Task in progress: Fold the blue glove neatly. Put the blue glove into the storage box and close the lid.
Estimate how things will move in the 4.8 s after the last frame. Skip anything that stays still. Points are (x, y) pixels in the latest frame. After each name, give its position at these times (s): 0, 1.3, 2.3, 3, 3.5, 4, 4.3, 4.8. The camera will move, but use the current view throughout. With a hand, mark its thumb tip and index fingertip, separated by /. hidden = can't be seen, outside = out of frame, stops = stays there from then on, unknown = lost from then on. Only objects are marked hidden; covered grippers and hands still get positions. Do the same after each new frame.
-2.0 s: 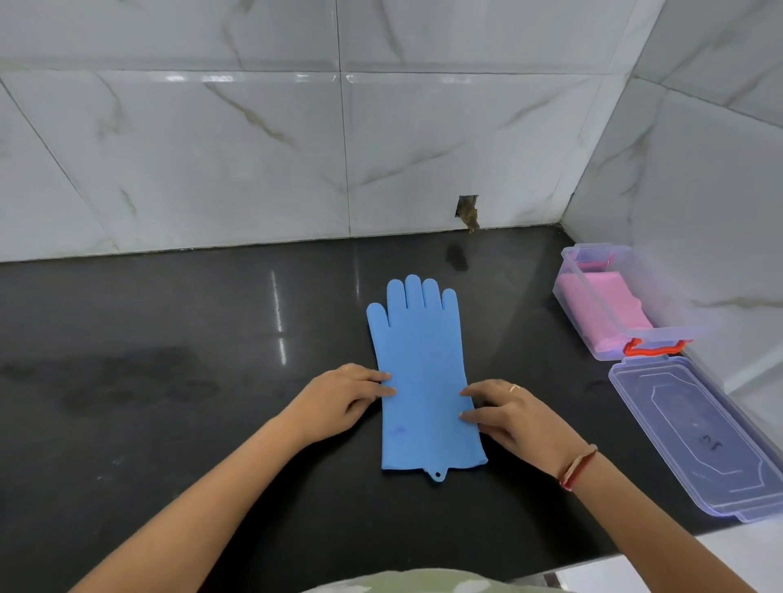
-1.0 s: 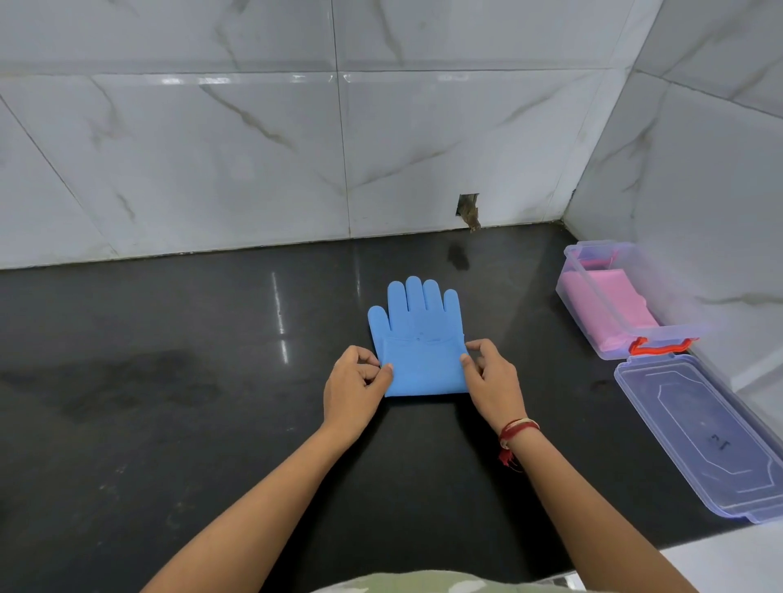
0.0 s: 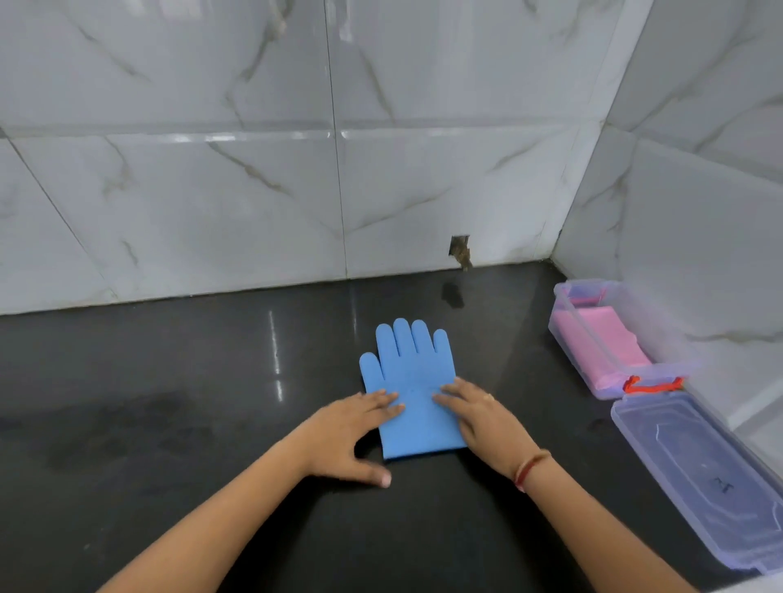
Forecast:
blue rubber glove: (414, 391) (417, 360) (412, 350) (421, 358) (487, 317) (641, 290) (636, 304) (613, 324)
left hand: (392, 470)/(401, 399) (392, 361)/(376, 365) (418, 362)/(404, 338) (406, 370)/(388, 375) (483, 315)/(473, 325) (639, 274)/(619, 271) (640, 289)/(616, 286) (611, 297)/(584, 287)
right hand: (460, 412)/(435, 391) (454, 356)/(460, 361) (426, 359)/(429, 333) (426, 350)/(438, 355) (492, 323)/(490, 312) (688, 281)/(654, 272) (675, 297)/(653, 295) (637, 326)/(631, 316)

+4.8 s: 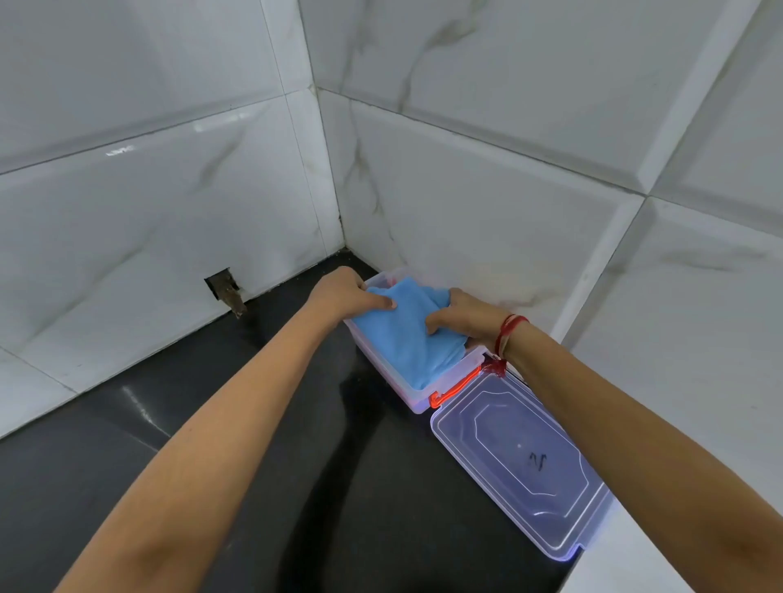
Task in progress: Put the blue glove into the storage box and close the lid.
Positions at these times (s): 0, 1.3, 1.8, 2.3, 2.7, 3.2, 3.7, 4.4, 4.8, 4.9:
blue rubber glove: (406, 331) (416, 319) (402, 322) (407, 328) (407, 335) stops
translucent purple plastic lid: (522, 455) (522, 455) (522, 455) (522, 455) (522, 455) (526, 474) (492, 494) (391, 359) (404, 342) (411, 339)
left hand: (394, 302)/(363, 303) (393, 327)/(391, 311) (423, 363)/(401, 333) (421, 366)/(400, 343) (463, 474)/(459, 410) (493, 510)/(488, 490) (441, 492)/(398, 464) (385, 274)/(382, 268) (399, 269)/(396, 273) (405, 269)/(403, 271)
right hand: (425, 329)/(421, 314) (417, 342)/(417, 333) (421, 372)/(394, 309) (421, 370)/(405, 326) (465, 404)/(470, 351) (497, 558)/(523, 503) (561, 517)/(570, 535) (438, 392)/(436, 404) (445, 362)/(445, 390) (453, 358)/(452, 388)

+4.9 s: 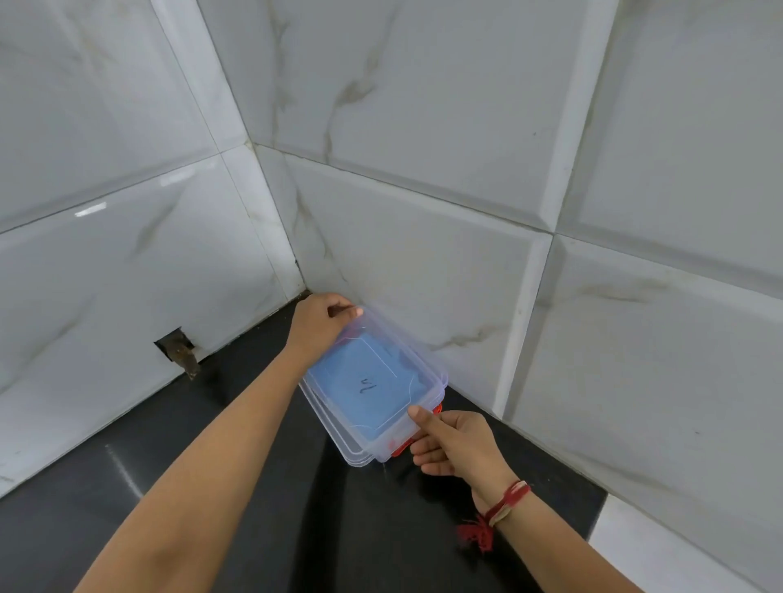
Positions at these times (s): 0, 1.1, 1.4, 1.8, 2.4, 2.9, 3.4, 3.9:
left hand: (359, 310)/(358, 313) (361, 306)/(328, 327) (356, 309)/(328, 330) (345, 316)/(329, 337) (453, 450)/(411, 383) (412, 429)/(416, 405) (419, 420)/(412, 414) (428, 419)/(406, 413)
right hand: (406, 403)/(410, 435) (427, 384)/(434, 392) (428, 384)/(433, 393) (426, 385)/(429, 396) (427, 386)/(415, 428) (432, 390)/(425, 420) (465, 404)/(448, 432) (443, 421)/(426, 442)

